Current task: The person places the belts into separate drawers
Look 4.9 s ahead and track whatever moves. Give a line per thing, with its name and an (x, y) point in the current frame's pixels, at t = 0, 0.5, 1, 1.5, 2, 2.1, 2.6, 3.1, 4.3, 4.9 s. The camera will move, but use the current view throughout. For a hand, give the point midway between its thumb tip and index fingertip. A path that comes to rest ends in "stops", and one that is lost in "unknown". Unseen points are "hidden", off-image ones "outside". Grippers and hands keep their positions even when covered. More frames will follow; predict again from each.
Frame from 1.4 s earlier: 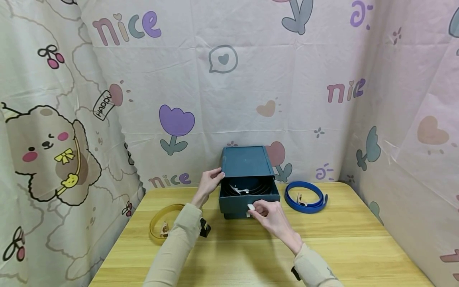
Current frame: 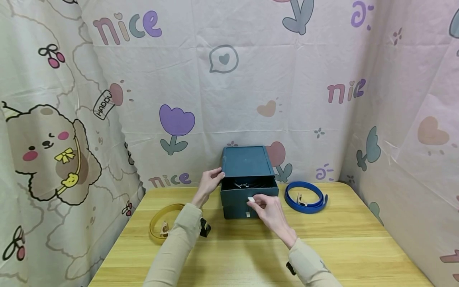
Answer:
teal drawer with white pull tab: (249, 194) (248, 192) (248, 190) (248, 189) (248, 187) stops
right hand: (244, 205) (245, 204) (245, 201) (245, 199) (244, 196) (244, 196) (244, 194) (244, 193) stops

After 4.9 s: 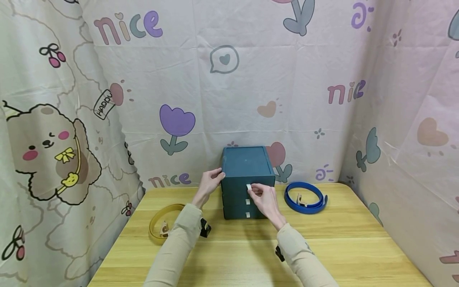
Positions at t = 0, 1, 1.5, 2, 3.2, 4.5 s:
right hand: (244, 190) (244, 205) (242, 206) (243, 206) (243, 210) (243, 216)

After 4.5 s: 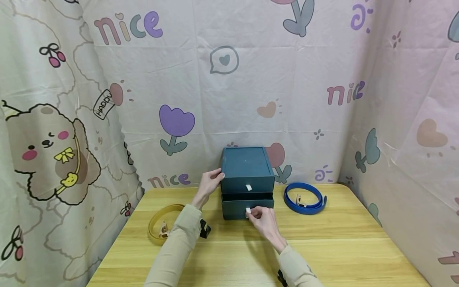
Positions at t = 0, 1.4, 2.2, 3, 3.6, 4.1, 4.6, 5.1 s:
teal drawer with white pull tab: (247, 204) (248, 207) (248, 209) (248, 210) (249, 212) stops
right hand: (243, 216) (243, 223) (244, 227) (244, 231) (245, 234) (245, 237) (245, 238) (246, 242)

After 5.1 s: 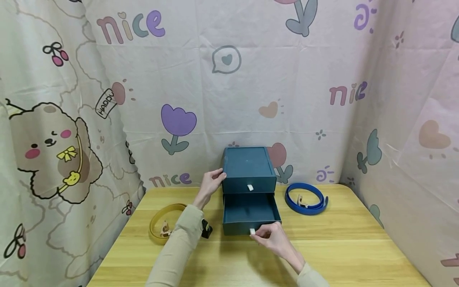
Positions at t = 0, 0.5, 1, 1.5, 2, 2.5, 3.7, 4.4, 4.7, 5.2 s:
right hand: (248, 242) (248, 244) (248, 247) (248, 248) (248, 248) (258, 236) (307, 208) (304, 216) (302, 218) (302, 223)

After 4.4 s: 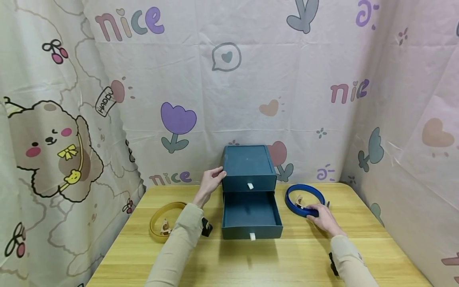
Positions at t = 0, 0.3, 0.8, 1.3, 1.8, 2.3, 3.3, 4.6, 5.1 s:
coiled blue belt: (306, 200) (305, 203) (304, 205) (303, 206) (302, 206) (302, 204) (302, 197) (295, 205) (278, 208)
right hand: (304, 214) (302, 217) (302, 221) (305, 223) (304, 223) (303, 218) (306, 212) (309, 218) (293, 220)

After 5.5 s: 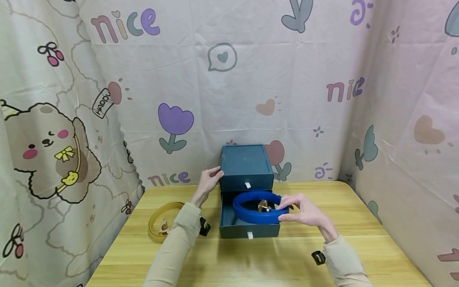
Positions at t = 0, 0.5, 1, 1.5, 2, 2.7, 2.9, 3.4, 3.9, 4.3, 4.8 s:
coiled blue belt: (260, 206) (251, 206) (249, 206) stops
right hand: (275, 218) (260, 217) (254, 219) (252, 221) (252, 221) (252, 222) (253, 222) (252, 222) (253, 210) (262, 209) (261, 222)

